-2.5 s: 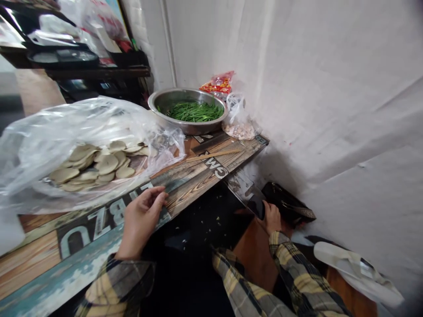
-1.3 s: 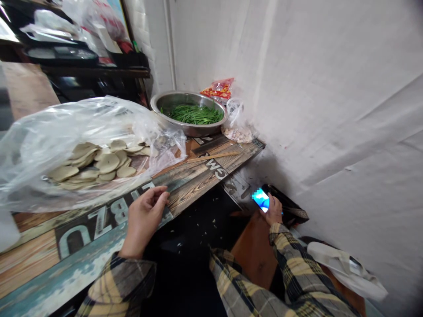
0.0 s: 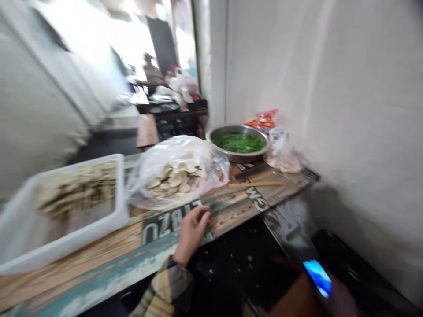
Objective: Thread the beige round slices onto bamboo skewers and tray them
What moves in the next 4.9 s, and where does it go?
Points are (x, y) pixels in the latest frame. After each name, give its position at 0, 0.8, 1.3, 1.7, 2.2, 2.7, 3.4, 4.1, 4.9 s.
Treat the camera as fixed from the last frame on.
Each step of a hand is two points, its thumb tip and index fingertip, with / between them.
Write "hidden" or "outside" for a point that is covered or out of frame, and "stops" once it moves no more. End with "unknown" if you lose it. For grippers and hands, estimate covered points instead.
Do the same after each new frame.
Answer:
bamboo skewer: hidden hidden hidden hidden hidden hidden hidden (240, 196) (216, 172)
left hand: (210, 212)/(210, 210) (206, 218)/(208, 215) (203, 219)/(205, 215) (203, 218)/(205, 214) (206, 211)/(210, 209) (215, 211)/(217, 210) (178, 220)/(182, 222) (158, 225)/(161, 233) (180, 200)/(180, 207)

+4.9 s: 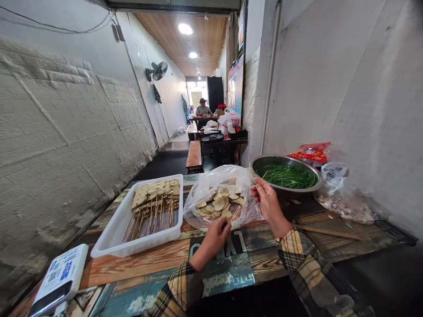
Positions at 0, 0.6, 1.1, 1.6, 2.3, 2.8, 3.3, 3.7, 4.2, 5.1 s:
bamboo skewer: (266, 203) (239, 234) (243, 233) (243, 233) (244, 232) (238, 233) stops
beige round slice: hidden hidden (223, 203) (219, 207) (218, 204) (213, 204) (214, 202) stops
left hand: (231, 223)/(229, 230) (220, 212)/(221, 212) (219, 203)/(222, 198) (218, 200)/(218, 199) (213, 205)/(212, 202) (215, 202)/(213, 200) stops
right hand: (256, 185)/(254, 181) (233, 203)/(229, 199) (233, 202)/(227, 202) (232, 202)/(227, 202) (228, 204)/(224, 202) (223, 215)/(216, 212) (224, 215)/(217, 211) (224, 215)/(217, 210) (224, 215)/(217, 211) (224, 214)/(219, 214)

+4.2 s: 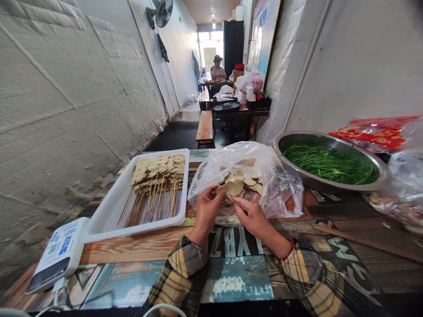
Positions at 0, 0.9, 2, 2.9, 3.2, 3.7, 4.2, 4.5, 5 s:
right hand: (236, 207)/(226, 199) (236, 205)/(229, 203) (233, 203)/(230, 206) (234, 204)/(228, 205) (234, 206)/(226, 204) (233, 207)/(225, 203) (233, 206)/(228, 206) (234, 205)/(230, 207) (234, 205)/(232, 210)

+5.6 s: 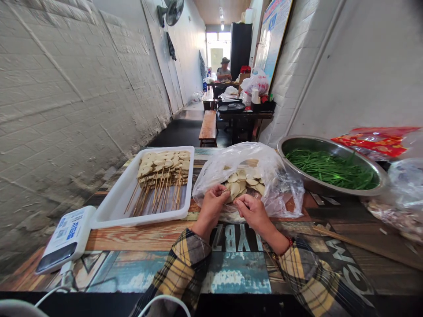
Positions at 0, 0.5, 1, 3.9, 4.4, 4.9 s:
bamboo skewer: (251, 228) (252, 225) (250, 225) (246, 221) (244, 220) (248, 216)

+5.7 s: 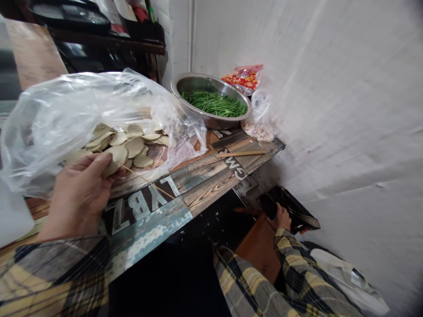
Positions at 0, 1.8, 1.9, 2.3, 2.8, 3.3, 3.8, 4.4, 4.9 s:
bamboo skewer: (145, 180) (141, 188) (139, 188) (140, 187) (134, 199) (143, 197) (147, 192) (158, 188) (176, 173)
beige round slice: (115, 159) (105, 165) (105, 165) (115, 167) (115, 166) (112, 166) (102, 166) (122, 163) (143, 141)
left hand: (117, 156)/(112, 156) (100, 160)/(108, 164) (99, 160)/(109, 165) (107, 163)/(119, 170) (103, 161)/(113, 168) (106, 161)/(112, 169) (97, 159)/(105, 169) (119, 162)/(120, 176) (103, 163)/(106, 162)

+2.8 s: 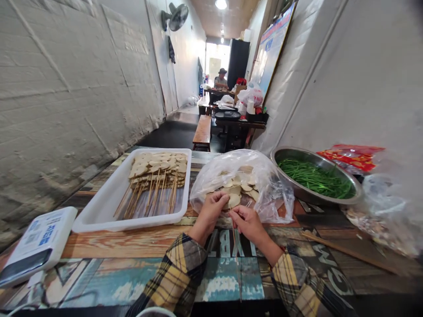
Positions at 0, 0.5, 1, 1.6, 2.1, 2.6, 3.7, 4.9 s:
bamboo skewer: (234, 231) (241, 234) (243, 230) (251, 232) (267, 227) (267, 227) (267, 265) (258, 313)
beige round slice: (233, 200) (233, 200) (228, 197) (237, 200) (253, 190) (254, 192) (242, 219) (229, 253)
beige round slice: hidden hidden hidden hidden hidden hidden (224, 210) (218, 224)
left hand: (233, 196)/(231, 201) (235, 198)/(231, 201) (230, 193)/(227, 199) (238, 200)/(232, 208) (225, 194)/(225, 193) (233, 195)/(229, 193) (225, 212)/(222, 206) (217, 228)/(212, 221)
right hand: (230, 211)/(230, 219) (232, 210)/(231, 218) (233, 211)/(232, 219) (235, 206)/(234, 216) (260, 191)/(256, 198) (255, 191)/(251, 199) (251, 223)/(247, 228) (236, 265)/(232, 271)

